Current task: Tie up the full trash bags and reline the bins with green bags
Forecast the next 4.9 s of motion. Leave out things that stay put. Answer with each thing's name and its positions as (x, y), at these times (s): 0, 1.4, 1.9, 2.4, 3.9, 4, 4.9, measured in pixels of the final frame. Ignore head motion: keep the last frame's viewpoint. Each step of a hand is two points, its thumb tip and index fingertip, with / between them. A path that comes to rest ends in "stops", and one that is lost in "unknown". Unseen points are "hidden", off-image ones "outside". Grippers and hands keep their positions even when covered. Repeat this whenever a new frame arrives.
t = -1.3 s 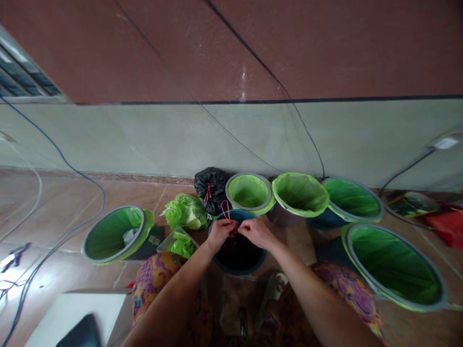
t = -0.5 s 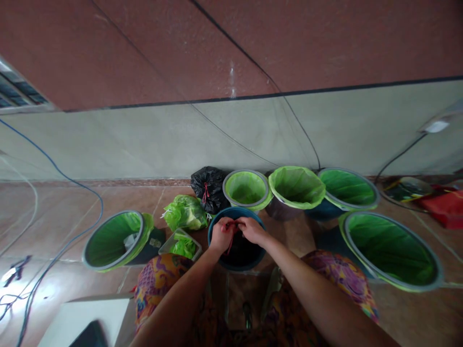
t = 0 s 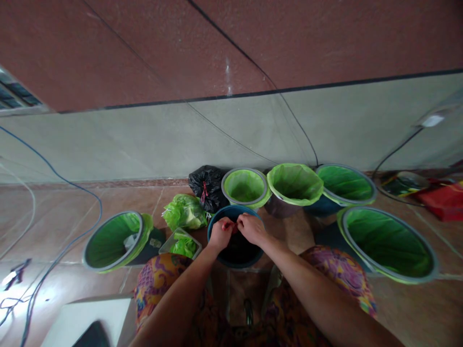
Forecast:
small black trash bag with red drawstring: (236, 244) (233, 240) (231, 235) (226, 222) (173, 197) (174, 196) (170, 201)
left hand: (231, 227)/(235, 230) (231, 230)/(232, 234) (240, 245)/(235, 224) (227, 227)/(234, 222) (196, 209)/(199, 201) (196, 208)/(200, 202) (187, 258)/(185, 256)
right hand: (240, 223)/(238, 225) (236, 241)/(235, 230) (233, 229)/(227, 226) (235, 235)/(233, 217) (197, 220)/(192, 217) (198, 221)/(194, 218) (196, 243)/(194, 245)

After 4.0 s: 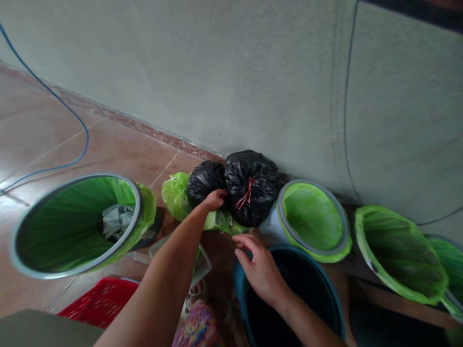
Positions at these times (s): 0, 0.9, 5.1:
green bin liner bag: hidden (181, 260) outside
left hand: (220, 204)/(227, 196) (186, 274)/(184, 267) unknown
right hand: (239, 251)/(231, 240) (236, 312)/(225, 305) outside/(345, 345)

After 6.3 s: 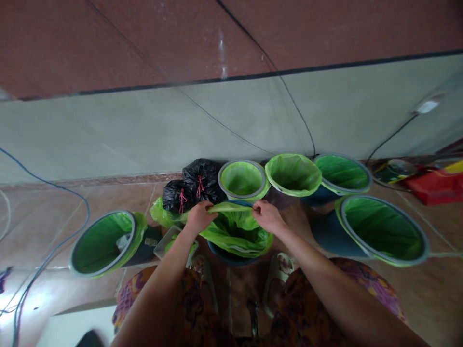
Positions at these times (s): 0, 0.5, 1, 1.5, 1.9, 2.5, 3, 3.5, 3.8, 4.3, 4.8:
left hand: (216, 214)/(215, 209) (210, 205)/(212, 210) (211, 208)/(211, 214) (214, 208)/(215, 214) (217, 208)/(217, 215) (220, 209)/(221, 214) (205, 214)/(205, 212) (215, 214)/(217, 215) (224, 211)/(229, 211) (206, 219)/(208, 216) (213, 224)/(209, 207)
right hand: (254, 212)/(253, 213) (242, 215)/(243, 208) (249, 223)/(246, 213) (241, 231)/(239, 218) (241, 229)/(241, 232) (238, 228)/(240, 229) (267, 205)/(271, 213) (260, 219)/(261, 205) (231, 213)/(229, 210) (248, 207)/(250, 211) (250, 216)/(247, 207)

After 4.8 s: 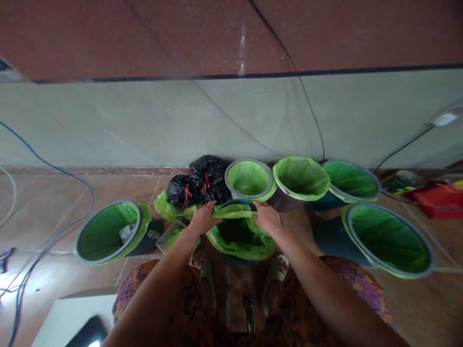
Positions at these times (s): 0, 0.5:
left hand: (219, 221)/(216, 204) (219, 221)/(218, 228)
right hand: (257, 217)/(253, 207) (250, 214)/(250, 219)

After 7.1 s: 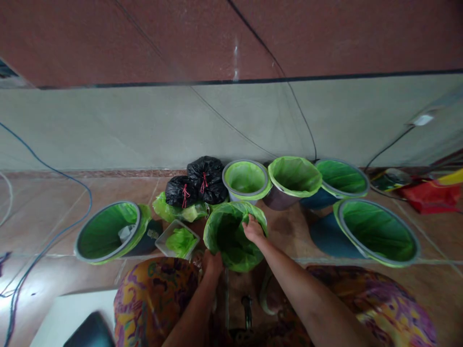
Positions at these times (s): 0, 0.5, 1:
right hand: (244, 223)/(249, 215) (244, 226)/(243, 223) (239, 226)/(237, 220)

